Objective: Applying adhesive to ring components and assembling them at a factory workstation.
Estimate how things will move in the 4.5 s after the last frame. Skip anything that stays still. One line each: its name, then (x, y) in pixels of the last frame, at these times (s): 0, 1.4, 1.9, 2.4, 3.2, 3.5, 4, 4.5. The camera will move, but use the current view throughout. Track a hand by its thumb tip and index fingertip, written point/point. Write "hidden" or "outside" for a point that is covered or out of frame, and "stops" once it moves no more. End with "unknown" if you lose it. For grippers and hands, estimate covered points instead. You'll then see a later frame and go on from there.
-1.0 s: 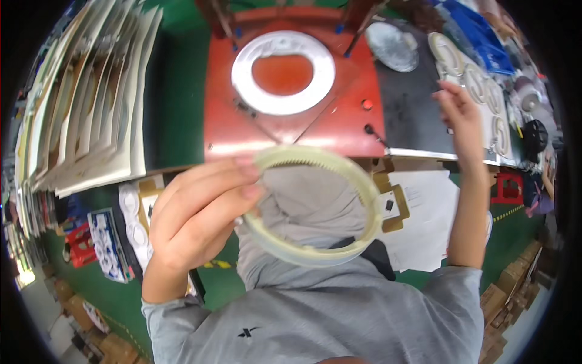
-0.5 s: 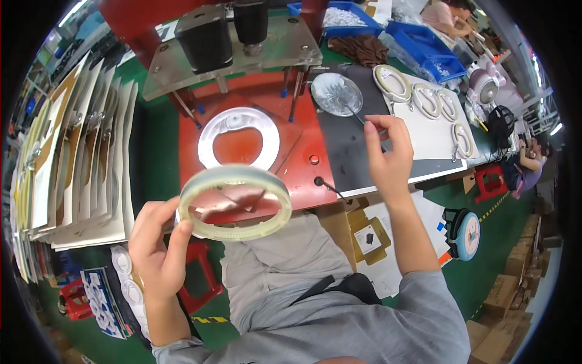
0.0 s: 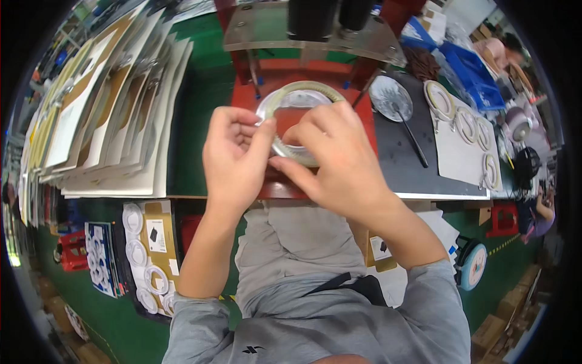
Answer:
cream toothed plastic ring with metal clip: (305, 123) (300, 113) stops
left hand: (273, 120)/(256, 119) (317, 136)/(302, 111) (318, 135)/(305, 112) (257, 135)/(254, 118) (226, 150)/(226, 141) (229, 148)/(228, 140) (298, 145)/(299, 138) (281, 150)/(283, 143)

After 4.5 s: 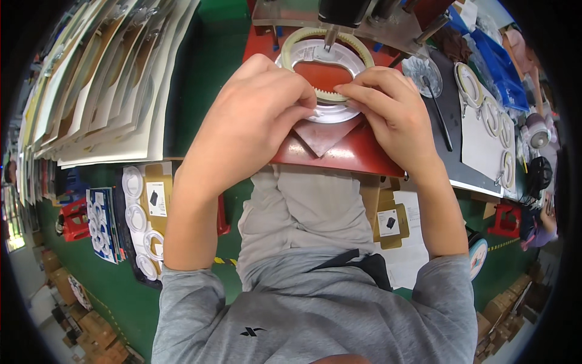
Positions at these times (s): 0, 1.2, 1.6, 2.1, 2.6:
cream toothed plastic ring with metal clip: (327, 66) (323, 70) (323, 75) stops
left hand: (300, 109)/(303, 101) (284, 130)/(293, 107) (282, 132)/(291, 102) (286, 86)/(281, 72) (287, 76)/(291, 63)
right hand: (359, 103)/(347, 93) (348, 109)/(340, 93) (340, 117)/(332, 102) (335, 118)/(327, 103) (341, 124)/(326, 104)

